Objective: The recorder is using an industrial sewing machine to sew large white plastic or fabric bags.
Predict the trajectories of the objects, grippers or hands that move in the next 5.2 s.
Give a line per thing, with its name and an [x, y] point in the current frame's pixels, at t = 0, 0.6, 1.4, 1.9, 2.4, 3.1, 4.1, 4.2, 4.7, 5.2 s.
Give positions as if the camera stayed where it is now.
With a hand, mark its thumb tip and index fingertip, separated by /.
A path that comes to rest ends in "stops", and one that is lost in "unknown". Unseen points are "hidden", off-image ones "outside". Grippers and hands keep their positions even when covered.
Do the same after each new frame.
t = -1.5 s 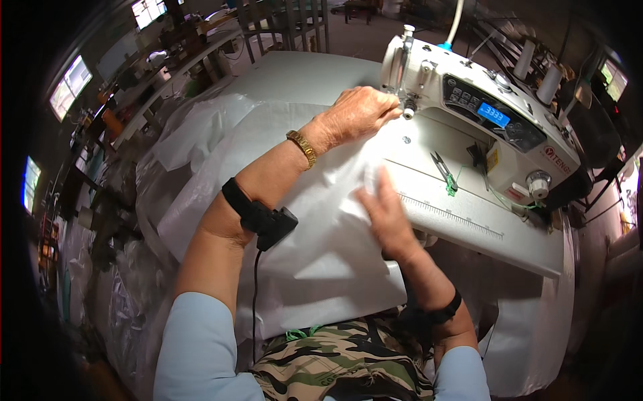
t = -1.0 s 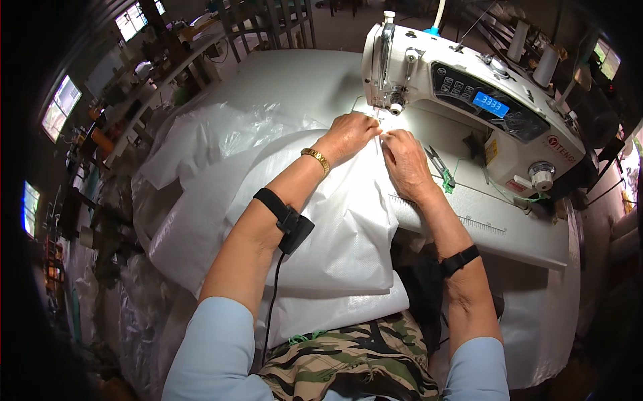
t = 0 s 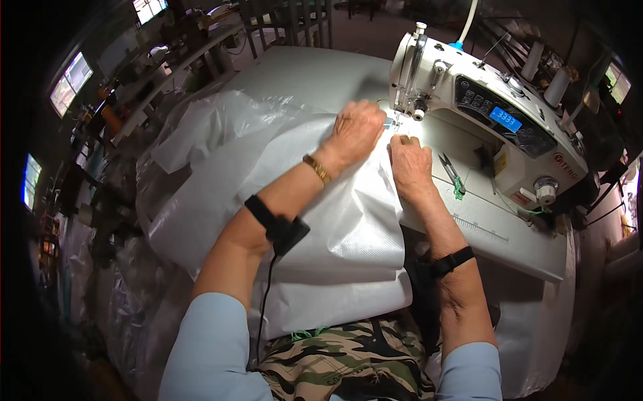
large white woven plastic bag: [316, 211] [315, 214] [317, 208] [315, 209] [314, 211] [311, 213] [289, 207] [281, 208] [281, 232] [281, 225]
left hand: [377, 133]/[370, 127] [386, 167]/[387, 140] [389, 147]/[382, 139] [384, 145]/[381, 141] [374, 151]/[380, 144] [334, 165]/[319, 138] [349, 315]/[364, 304] [333, 324]/[338, 313] [222, 281]/[216, 280] [315, 264]/[326, 235]
right hand: [389, 152]/[393, 148] [390, 148]/[391, 140] [398, 141]/[398, 139] [413, 117]/[412, 112] [412, 118]/[411, 111] [398, 218]/[387, 208] [329, 251]/[329, 235] [322, 258]/[321, 244] [365, 326]/[359, 312] [351, 262]/[352, 251]

